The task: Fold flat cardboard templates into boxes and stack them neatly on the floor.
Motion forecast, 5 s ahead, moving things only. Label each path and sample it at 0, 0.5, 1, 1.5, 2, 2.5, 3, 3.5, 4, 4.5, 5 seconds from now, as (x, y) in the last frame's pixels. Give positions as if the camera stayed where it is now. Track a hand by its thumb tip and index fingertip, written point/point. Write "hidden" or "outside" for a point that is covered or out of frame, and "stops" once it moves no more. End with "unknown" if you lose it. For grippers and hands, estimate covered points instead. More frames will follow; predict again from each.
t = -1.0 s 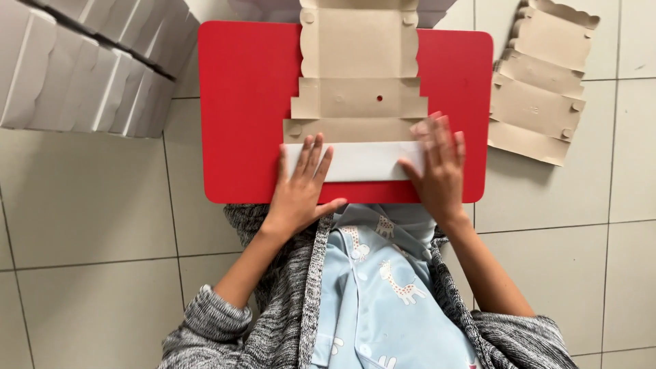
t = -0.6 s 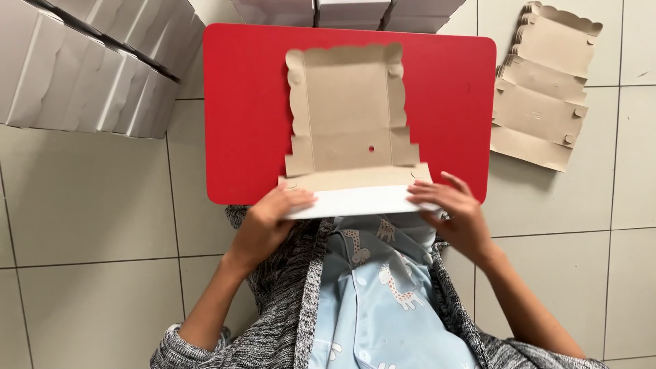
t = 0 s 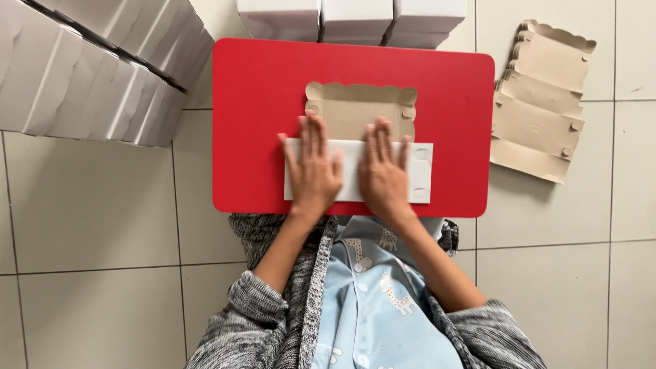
white and brown cardboard box template: (358, 149) (357, 149) (356, 151) (362, 151) (379, 133) (377, 123) (364, 131) (356, 142) (351, 144) (352, 130) (439, 105)
left hand: (340, 155)/(319, 118) (325, 147)/(308, 114) (331, 138)/(315, 104) (334, 125)/(327, 101) (346, 80)/(347, 74) (362, 125)/(353, 112) (431, 164)/(406, 147) (401, 167)/(406, 160) (396, 174)/(405, 161) (414, 181)/(415, 155) (396, 161)/(407, 164)
right hand: (361, 157)/(368, 127) (344, 116)/(368, 93) (382, 132)/(390, 106) (396, 128)/(401, 100) (425, 124)/(430, 111) (455, 122)/(464, 126) (438, 134)/(449, 144) (417, 162)/(426, 169) (415, 159)/(416, 169) (405, 160)/(422, 161) (534, 97)/(547, 53)

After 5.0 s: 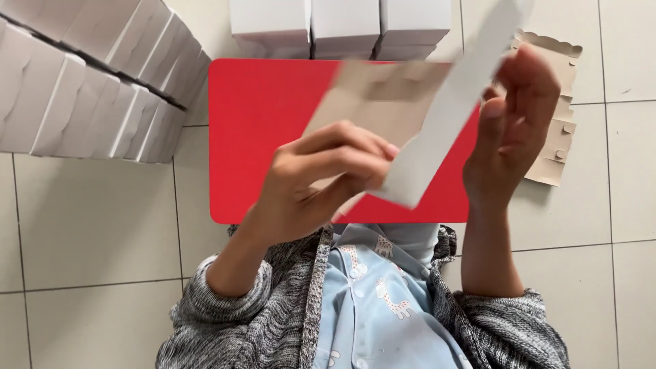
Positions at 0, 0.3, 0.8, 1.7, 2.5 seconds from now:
white and brown cardboard box template: (410, 118) (384, 135) (357, 146) (352, 158) (333, 138)
left hand: (370, 171)/(381, 173) (293, 187)/(304, 174) (376, 202)/(365, 176) (373, 232)/(381, 193) (311, 195)/(310, 173)
right hand: (497, 108)/(509, 66) (472, 116)/(471, 117) (389, 193)/(399, 195) (381, 198)/(378, 199) (319, 231)/(312, 210)

